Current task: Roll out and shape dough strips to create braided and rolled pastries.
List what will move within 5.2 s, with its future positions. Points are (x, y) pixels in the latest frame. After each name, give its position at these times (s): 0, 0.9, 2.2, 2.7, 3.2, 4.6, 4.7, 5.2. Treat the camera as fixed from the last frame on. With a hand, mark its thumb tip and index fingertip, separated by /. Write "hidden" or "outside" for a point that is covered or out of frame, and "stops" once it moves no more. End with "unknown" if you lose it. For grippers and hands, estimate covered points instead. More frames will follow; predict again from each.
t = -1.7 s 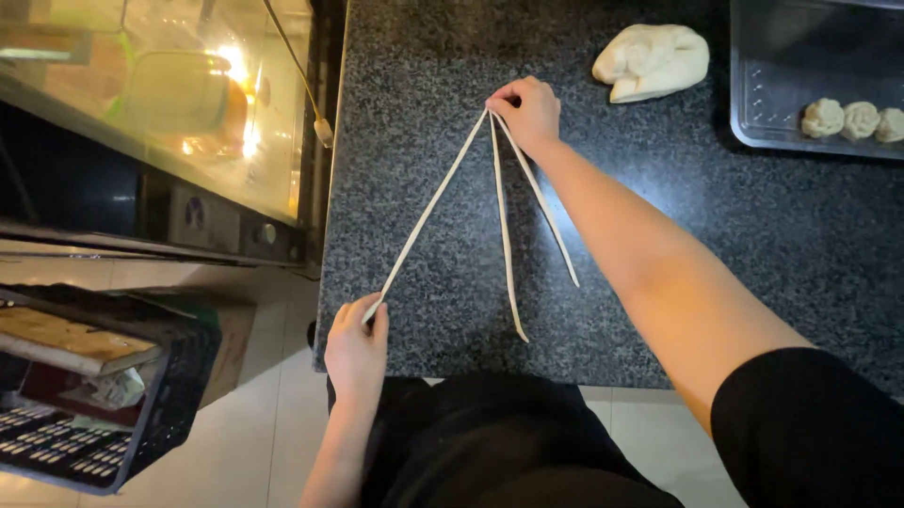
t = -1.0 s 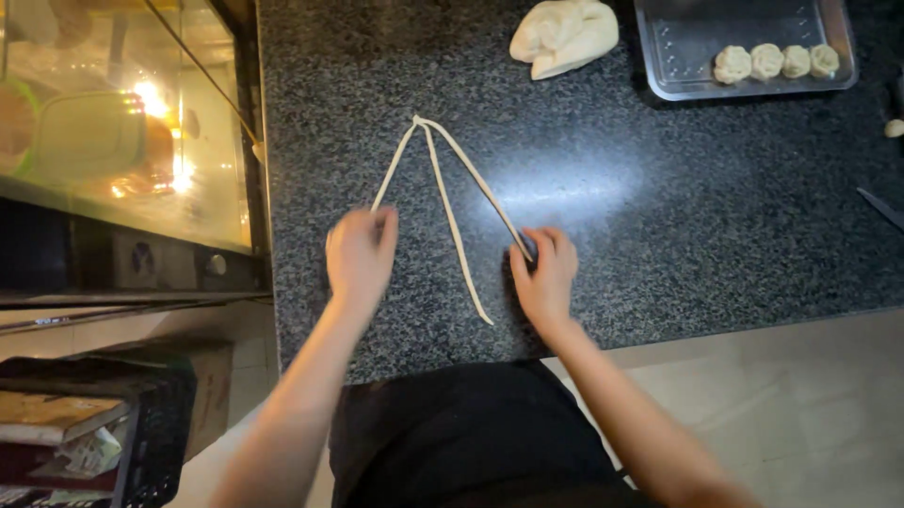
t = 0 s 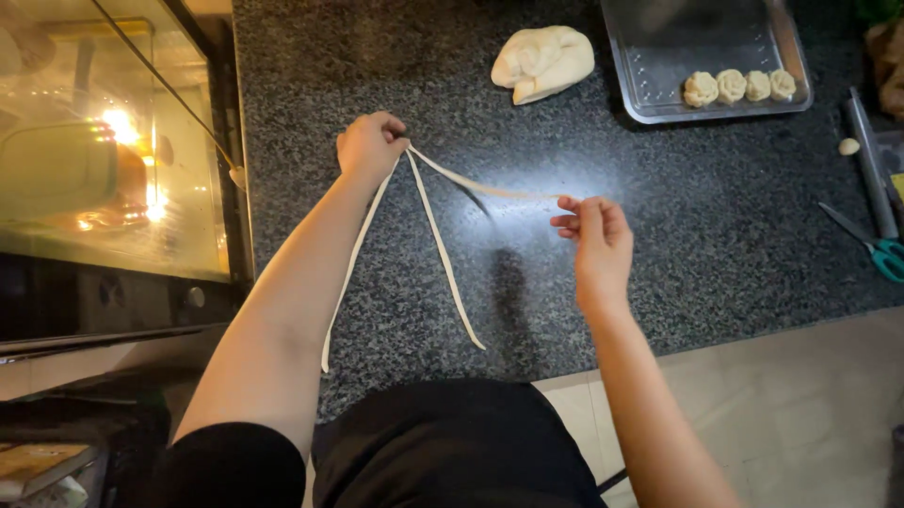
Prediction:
three joined dough strands: (431, 214) (406, 234) (411, 219) (406, 219) (403, 219) (452, 201) (455, 202) (462, 209)
left hand: (405, 142)/(398, 132) (410, 155)/(405, 142) (402, 152)/(394, 118) (339, 308)/(324, 307) (366, 277)/(369, 273) (422, 172)/(417, 169) (426, 174)/(419, 171) (417, 160)/(414, 161)
right hand: (588, 201)/(577, 204) (390, 344)/(402, 339) (580, 204)/(590, 199) (471, 233)/(468, 213) (429, 180)/(416, 162) (479, 209)/(484, 200) (492, 233)/(502, 218) (519, 251)/(520, 236)

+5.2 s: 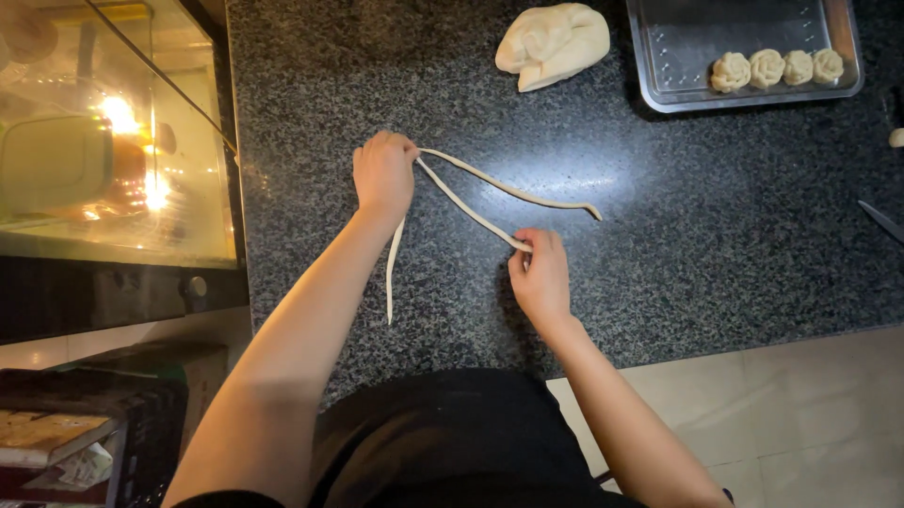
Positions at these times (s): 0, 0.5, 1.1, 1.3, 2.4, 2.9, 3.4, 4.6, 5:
three joined dough strands: (460, 205) (462, 206) (455, 196) (457, 196) (458, 197) (445, 208) (440, 212) (440, 209) (417, 199)
left hand: (414, 152)/(411, 152) (409, 136)/(409, 127) (391, 134)/(384, 115) (392, 135)/(386, 119) (376, 153)/(392, 136) (382, 153)/(391, 134) (401, 156)/(390, 133) (395, 184)/(374, 155) (378, 278)/(366, 280)
right hand: (519, 251)/(521, 236) (531, 262)/(519, 252) (537, 261)/(538, 247) (538, 263)/(537, 252) (538, 255)/(548, 256) (526, 292)/(525, 296) (497, 286)/(504, 290) (586, 199)/(599, 197) (514, 120)/(514, 113)

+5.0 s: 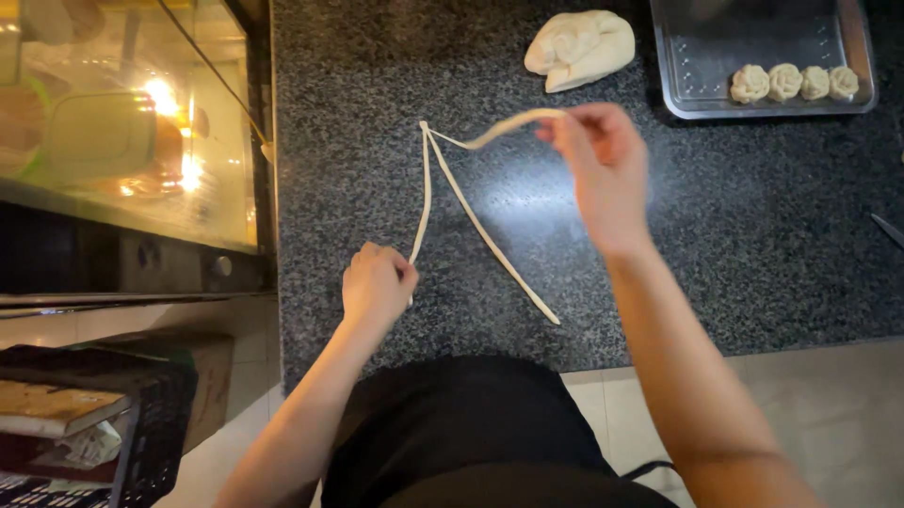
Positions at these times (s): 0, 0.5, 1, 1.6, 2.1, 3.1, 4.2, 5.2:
three joined dough strands: (459, 195) (428, 180) (438, 177) (445, 207) (434, 179) (440, 183) (452, 194) (459, 180)
left hand: (411, 272)/(400, 272) (320, 162)/(321, 165) (470, 199)/(475, 194) (514, 278)/(514, 258) (419, 278)/(411, 263) (506, 183)/(504, 177) (424, 152)/(423, 149) (426, 127)/(433, 127)
right hand: (563, 120)/(562, 115) (394, 235)/(393, 226) (407, 285)/(407, 273) (564, 270)/(564, 279) (545, 132)/(550, 140) (566, 244)/(564, 236) (551, 157)/(544, 143) (557, 187)/(553, 178)

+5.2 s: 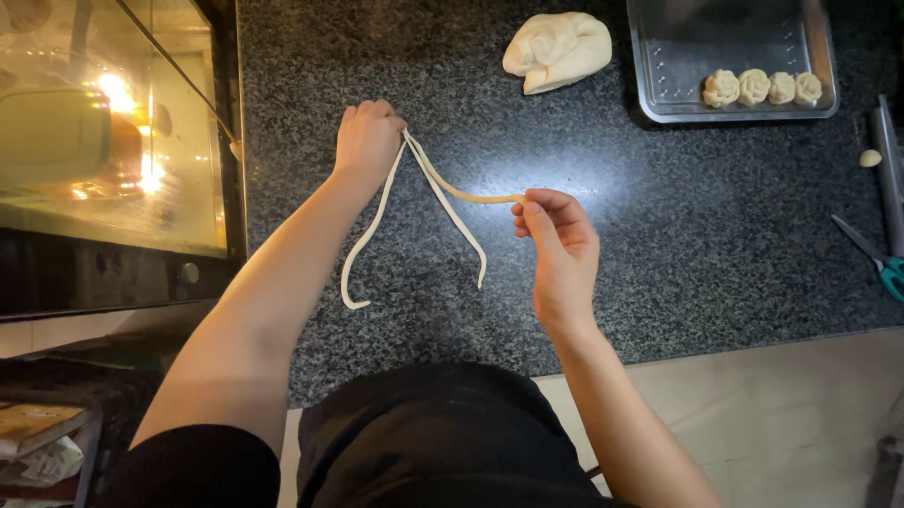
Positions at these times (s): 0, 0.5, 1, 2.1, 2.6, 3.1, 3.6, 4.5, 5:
three joined dough strands: (431, 190) (423, 188) (393, 189) (384, 183) (414, 182) (419, 191) (416, 193) (391, 187) (387, 199)
left hand: (396, 132)/(404, 131) (390, 124)/(394, 114) (349, 277)/(335, 277) (342, 128)/(345, 141) (382, 166)/(381, 173) (446, 253)/(440, 255) (457, 238)/(462, 235) (352, 273)/(331, 248) (276, 218)/(266, 225)
right hand: (530, 206)/(526, 196) (509, 185)/(506, 171) (376, 233)/(365, 216) (423, 159)/(416, 154) (402, 130)/(415, 132) (438, 113)/(440, 126) (482, 269)/(492, 268) (388, 120)/(391, 123) (317, 276)/(319, 272)

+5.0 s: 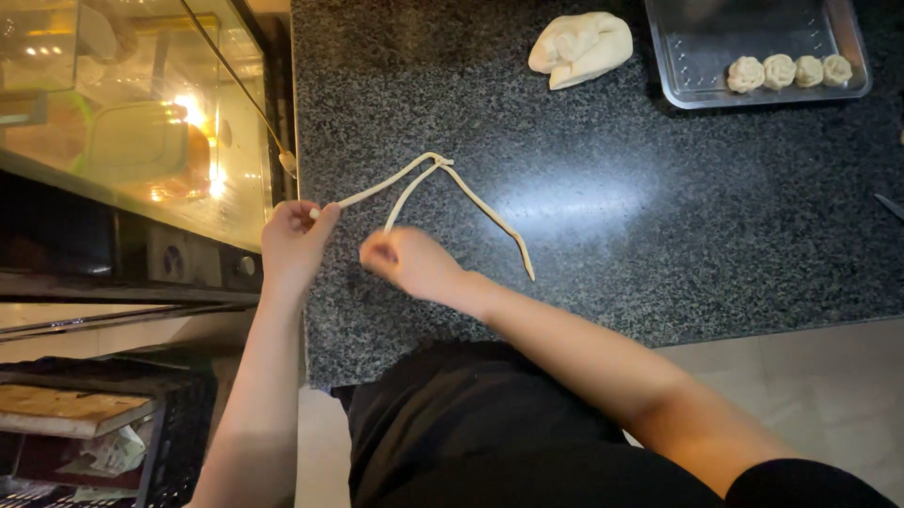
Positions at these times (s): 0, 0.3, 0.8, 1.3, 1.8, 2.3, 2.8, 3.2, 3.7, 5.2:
left hand: (332, 205)/(322, 213) (362, 204)/(337, 213) (387, 191)/(368, 203) (425, 232)/(409, 238) (456, 244)/(434, 248) (491, 272)/(477, 268) (506, 270)/(499, 257) (517, 284)/(508, 273) (509, 292)/(505, 264) (330, 210)/(332, 206)
right hand: (369, 254)/(370, 252) (399, 223)/(419, 222) (439, 155)/(442, 153) (443, 156)/(430, 146) (426, 132)/(424, 131) (419, 124)/(415, 125) (418, 125)/(418, 120) (414, 121)/(415, 119) (431, 130)/(415, 120) (479, 94)/(479, 80)

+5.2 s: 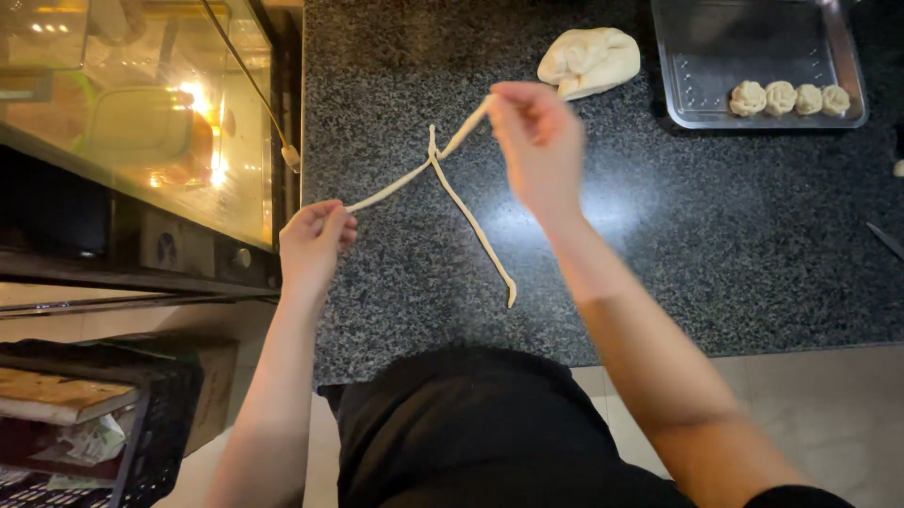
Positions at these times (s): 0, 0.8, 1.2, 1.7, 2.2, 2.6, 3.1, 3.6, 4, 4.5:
three joined dough strands: (444, 181) (440, 171) (407, 162) (405, 176) (446, 171) (447, 177) (456, 174) (467, 167) stops
left hand: (341, 210)/(342, 206) (314, 154)/(320, 149) (315, 168)/(318, 163) (340, 205)/(335, 206) (424, 140)/(425, 134) (443, 153)/(440, 142) (433, 136)/(431, 131) (431, 136)/(426, 135) (443, 147)/(432, 128) (440, 155)/(430, 134)
right hand: (497, 105)/(499, 91) (568, 122)/(568, 108) (422, 151)/(415, 135) (426, 192)/(423, 182) (575, 132)/(576, 126) (531, 212)/(541, 206) (539, 252)/(543, 252) (593, 245)/(592, 244) (595, 232)/(593, 223) (591, 243)/(594, 239)

